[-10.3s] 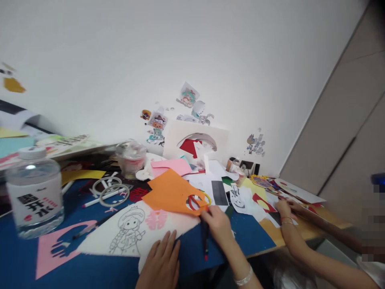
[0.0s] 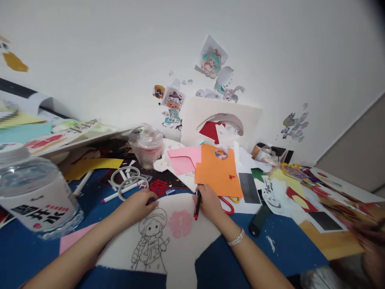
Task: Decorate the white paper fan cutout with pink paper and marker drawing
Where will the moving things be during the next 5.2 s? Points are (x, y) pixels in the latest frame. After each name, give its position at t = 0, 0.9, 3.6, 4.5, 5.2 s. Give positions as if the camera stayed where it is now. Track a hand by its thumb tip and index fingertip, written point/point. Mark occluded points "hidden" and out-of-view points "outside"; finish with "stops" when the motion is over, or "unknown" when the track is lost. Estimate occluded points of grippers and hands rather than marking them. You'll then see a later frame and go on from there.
white paper fan cutout: (165, 237) (182, 180) (178, 158) (167, 149) (154, 135)
red and black marker: (197, 206) (237, 193) (227, 194) (213, 206) (146, 199)
left hand: (158, 201)/(158, 202) (143, 171)/(146, 170) (148, 175)/(148, 170) (138, 170)/(140, 164) (126, 166)/(127, 158)
right hand: (195, 195)/(196, 192) (231, 178)/(229, 179) (217, 181)/(212, 178) (201, 194)/(198, 192) (161, 193)/(160, 186)

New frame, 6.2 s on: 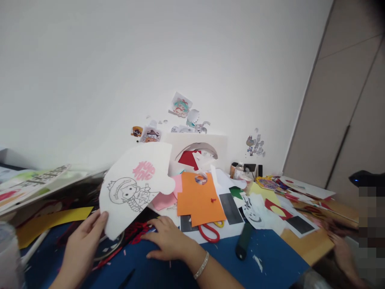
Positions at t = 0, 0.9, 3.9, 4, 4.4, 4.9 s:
white paper fan cutout: (135, 185) (126, 179) (163, 271) stops
red and black marker: (114, 252) (114, 252) hidden hidden (165, 237) (179, 219)
black pen: (126, 279) (150, 226) (158, 220) stops
left hand: (108, 214)/(106, 210) (100, 211)/(102, 207) unknown
right hand: (144, 262)/(141, 238) (158, 226)/(161, 226) (200, 201)/(198, 202) (196, 203)/(193, 201) (169, 238)/(159, 227) (181, 216)/(183, 212)

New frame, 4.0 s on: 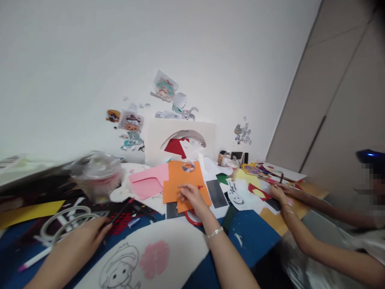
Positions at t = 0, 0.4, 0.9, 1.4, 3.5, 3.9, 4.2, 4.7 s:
white paper fan cutout: (144, 258) (144, 258) (144, 258) (144, 258) (164, 217) (160, 219) (157, 220) (162, 214)
red and black marker: hidden (147, 226) (163, 207) (170, 203) (211, 190) (198, 199) (184, 208) (161, 242)
right hand: (181, 190)/(178, 189) (150, 226)/(139, 217) (165, 204)/(167, 200) (168, 202)/(171, 199) (202, 186)/(209, 184) unknown

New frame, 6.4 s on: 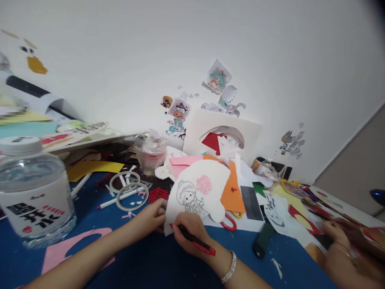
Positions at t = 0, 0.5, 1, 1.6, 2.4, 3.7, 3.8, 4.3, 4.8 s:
white paper fan cutout: (196, 191) (194, 192) (195, 193) (195, 201) (191, 229) (183, 203) stops
orange paper sheet: (233, 191) (233, 191) (233, 191) (233, 191) (215, 174) (205, 186) stops
red and black marker: (194, 238) (192, 242) (191, 241) (221, 229) (246, 203) (185, 249) (185, 249) (187, 248) (195, 242)
left hand: (171, 218)/(169, 213) (171, 218)/(170, 213) (169, 220)/(169, 212) (169, 223)/(170, 214) (170, 227)/(164, 227) (166, 232)/(171, 212) stops
right hand: (174, 227)/(175, 233) (173, 226)/(174, 233) (174, 226)/(174, 232) (206, 202)/(203, 206) (228, 184)/(227, 186) (171, 237)/(174, 250) (171, 237)/(174, 250) (172, 236)/(176, 249) (176, 229)/(180, 242)

